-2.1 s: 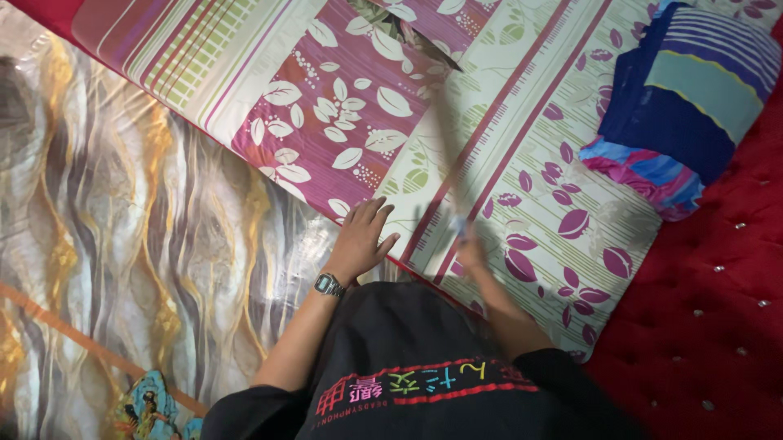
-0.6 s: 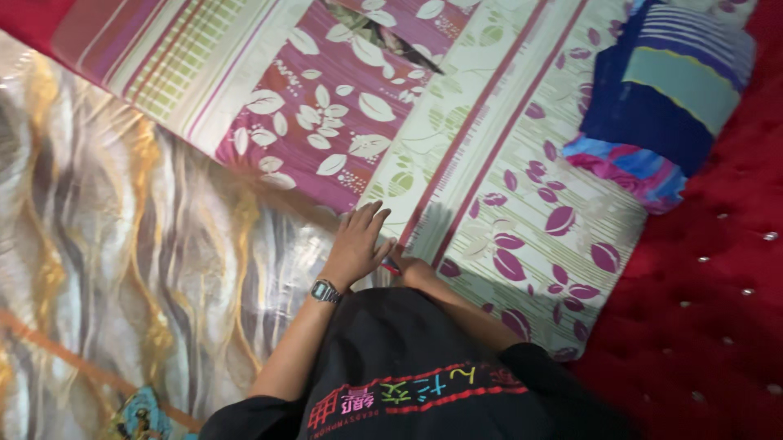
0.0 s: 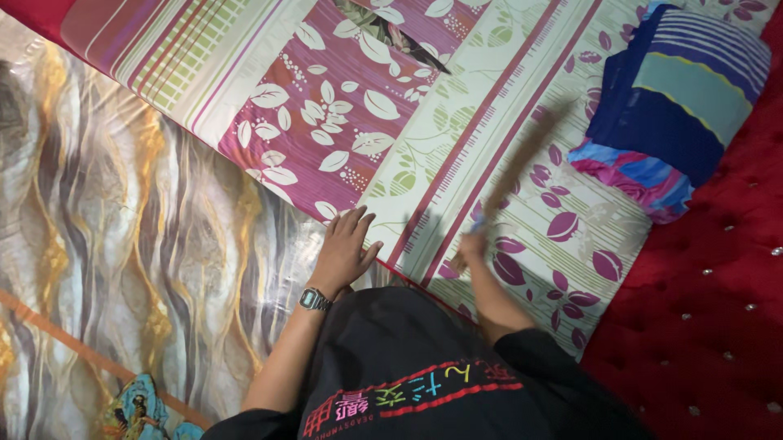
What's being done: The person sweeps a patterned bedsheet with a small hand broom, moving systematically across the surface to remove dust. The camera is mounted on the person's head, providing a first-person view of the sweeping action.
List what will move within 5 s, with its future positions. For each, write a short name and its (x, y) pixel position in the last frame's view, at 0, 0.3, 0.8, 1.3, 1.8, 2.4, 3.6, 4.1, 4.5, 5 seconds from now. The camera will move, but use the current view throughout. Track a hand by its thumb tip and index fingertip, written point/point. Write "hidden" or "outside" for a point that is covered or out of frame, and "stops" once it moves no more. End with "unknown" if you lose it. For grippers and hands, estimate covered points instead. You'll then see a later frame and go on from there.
small straw hand broom: (508, 180) (310, 219) (516, 172) (284, 207) (503, 181) (398, 133) (514, 152) (290, 189) (508, 153) (278, 199)
left hand: (381, 244)/(372, 215) (379, 242)/(372, 213) (374, 240)/(367, 211) (366, 237)/(361, 204) (361, 239)/(353, 206) (338, 240)/(326, 208) (307, 242)/(293, 213) (312, 235)/(296, 204) (312, 239)/(301, 208) (317, 237)/(304, 205)
right hand: (461, 236)/(473, 230) (388, 272)/(387, 253) (463, 219)/(478, 218) (387, 268)/(382, 250) (449, 227)/(468, 216) (420, 209)/(425, 191) (456, 188)/(478, 182) (364, 241)/(355, 225) (446, 191)/(461, 186) (365, 257)/(361, 235)

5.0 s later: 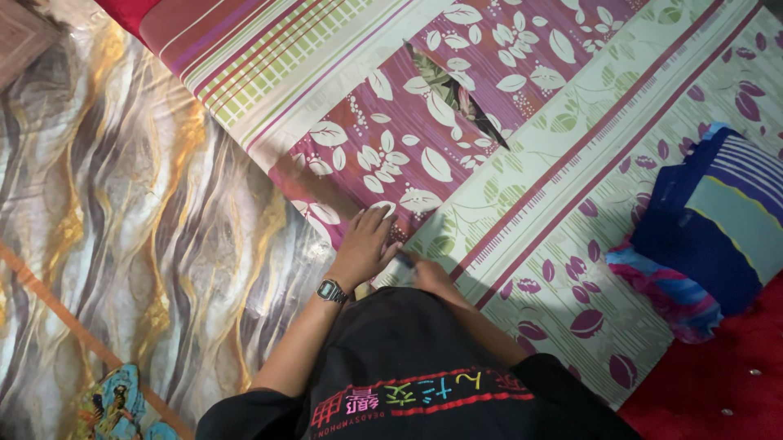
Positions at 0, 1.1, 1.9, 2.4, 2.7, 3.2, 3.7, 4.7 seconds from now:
small straw hand broom: (343, 208) (360, 196) (429, 181) (572, 204) (408, 186) (570, 168) (347, 181) (329, 162)
left hand: (399, 246)/(392, 213) (385, 244)/(377, 213) (388, 241)/(382, 210) (403, 246)/(396, 217) (420, 239)/(417, 209) (417, 232)/(413, 203) (407, 225)/(404, 194) (374, 205)/(373, 173)
right hand: (415, 275)/(414, 254) (427, 251)/(420, 239) (449, 262)/(453, 249) (508, 229)/(528, 227) (442, 269)/(442, 257) (513, 218)/(543, 210) (406, 254)/(406, 233) (400, 230)/(392, 209)

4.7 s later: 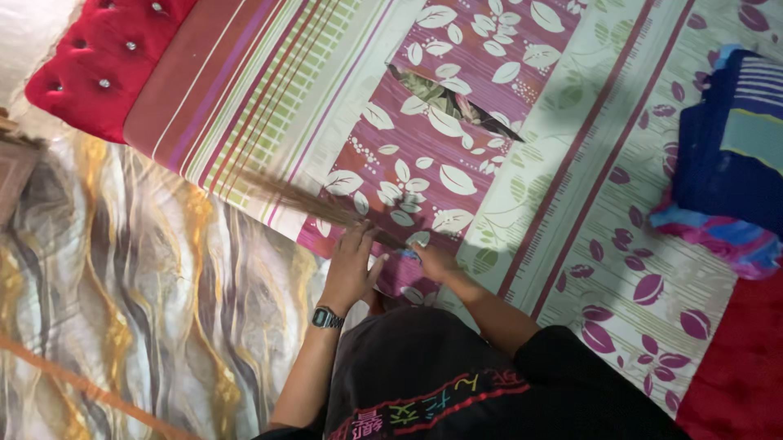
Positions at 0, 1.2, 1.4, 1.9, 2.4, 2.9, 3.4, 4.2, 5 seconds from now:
small straw hand broom: (343, 218) (472, 174) (558, 220) (401, 214) (532, 277) (592, 347) (612, 354) (496, 279) (537, 270)
left hand: (386, 257)/(377, 228) (403, 264)/(397, 236) (408, 272)/(403, 242) (442, 294)/(448, 264) (507, 358)/(519, 333) (557, 389)/(583, 375) (584, 399)/(604, 383) (605, 368)/(613, 339) (613, 367)/(624, 341)
right hand: (426, 261)/(413, 243) (471, 243)/(485, 227) (500, 252)/(514, 255) (444, 314)/(451, 294) (476, 353)/(488, 345) (509, 395)/(523, 392) (540, 411)/(552, 416) (530, 375)/(537, 346) (569, 362)/(572, 342)

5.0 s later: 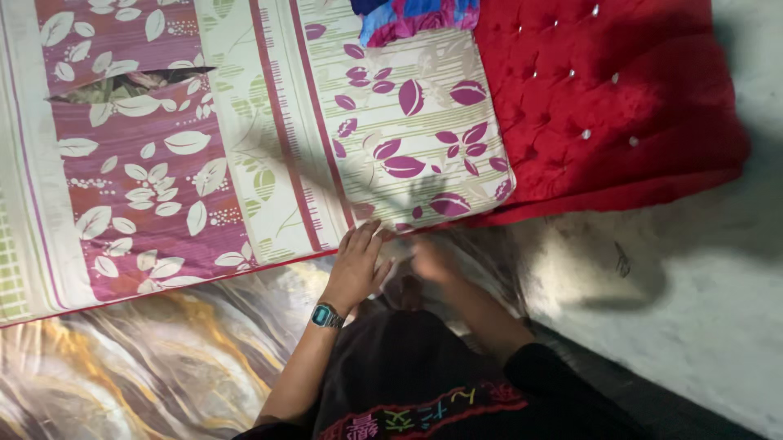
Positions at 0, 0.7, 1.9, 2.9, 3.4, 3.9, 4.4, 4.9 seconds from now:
small straw hand broom: (336, 198) (418, 156) (473, 172) (378, 183) (333, 232) (485, 137) (339, 205) (308, 265)
left hand: (392, 261)/(386, 231) (390, 260)/(385, 229) (397, 262)/(391, 232) (400, 258)/(393, 229) (403, 254)/(395, 226) (410, 250)/(400, 223) (400, 243)/(394, 213) (362, 258)/(351, 227)
right hand: (416, 252)/(409, 233) (449, 237)/(450, 225) (460, 243)/(473, 223) (442, 240)/(439, 223) (430, 267)/(418, 248) (462, 203)/(469, 189) (425, 241)/(420, 233) (384, 278)/(365, 260)

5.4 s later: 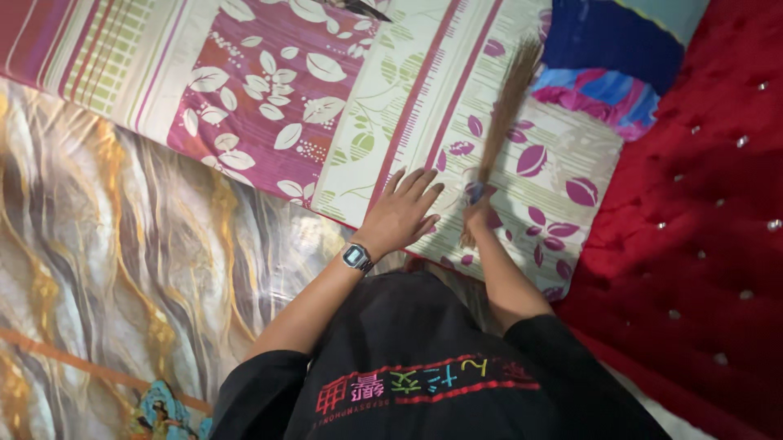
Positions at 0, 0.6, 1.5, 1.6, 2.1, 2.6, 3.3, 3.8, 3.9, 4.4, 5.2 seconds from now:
small straw hand broom: (497, 137) (438, 120) (495, 110) (520, 129) (272, 218) (394, 88) (293, 193) (367, 155) (290, 225) (437, 111) (385, 108)
left hand: (437, 216)/(440, 183) (430, 215)/(423, 181) (404, 214)/(394, 180) (401, 217)/(393, 184) (338, 234)/(325, 201) (283, 264)/(267, 238) (306, 244)/(290, 208) (289, 251)/(274, 215) (286, 247)/(271, 215) (283, 246)/(264, 212) (285, 247)/(271, 215)
right hand: (465, 203)/(474, 192) (465, 202)/(470, 188) (476, 182)/(488, 167) (479, 183)/(499, 172) (369, 247)/(368, 240) (402, 169)/(413, 164) (379, 238)/(370, 223) (384, 214)/(392, 195) (365, 254)/(364, 238) (413, 189)/(426, 179) (403, 185)/(411, 169)

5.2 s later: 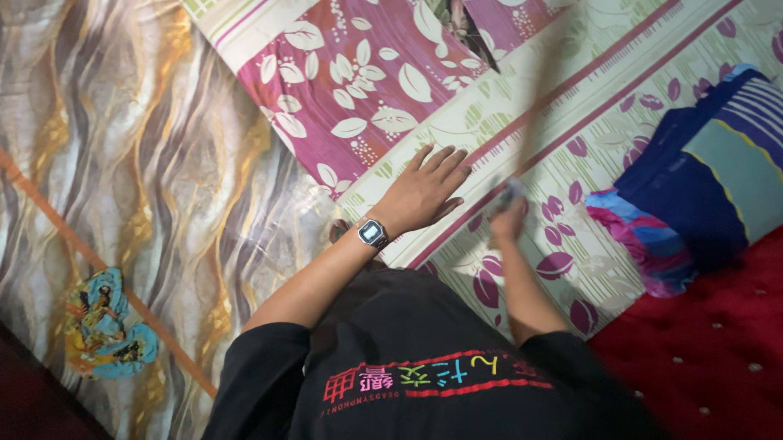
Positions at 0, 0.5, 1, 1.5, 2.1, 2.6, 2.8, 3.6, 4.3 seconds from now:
small straw hand broom: (530, 134) (368, 174) (581, 156) (343, 163) (490, 162) (494, 151) (557, 178) (571, 162) (488, 121)
left hand: (458, 201)/(466, 169) (455, 201)/(464, 167) (448, 200)/(454, 166) (444, 205)/(452, 170) (452, 202)/(461, 167) (453, 206)/(463, 171) (450, 206)/(461, 171) (439, 202)/(443, 167) (436, 200)/(443, 165)
right hand: (501, 203)/(517, 194) (421, 239)/(424, 226) (513, 198)/(520, 191) (421, 225)/(417, 216) (460, 235)/(479, 219) (471, 227)/(483, 210) (489, 221)/(505, 215) (504, 192)/(511, 193) (477, 192)/(481, 182)

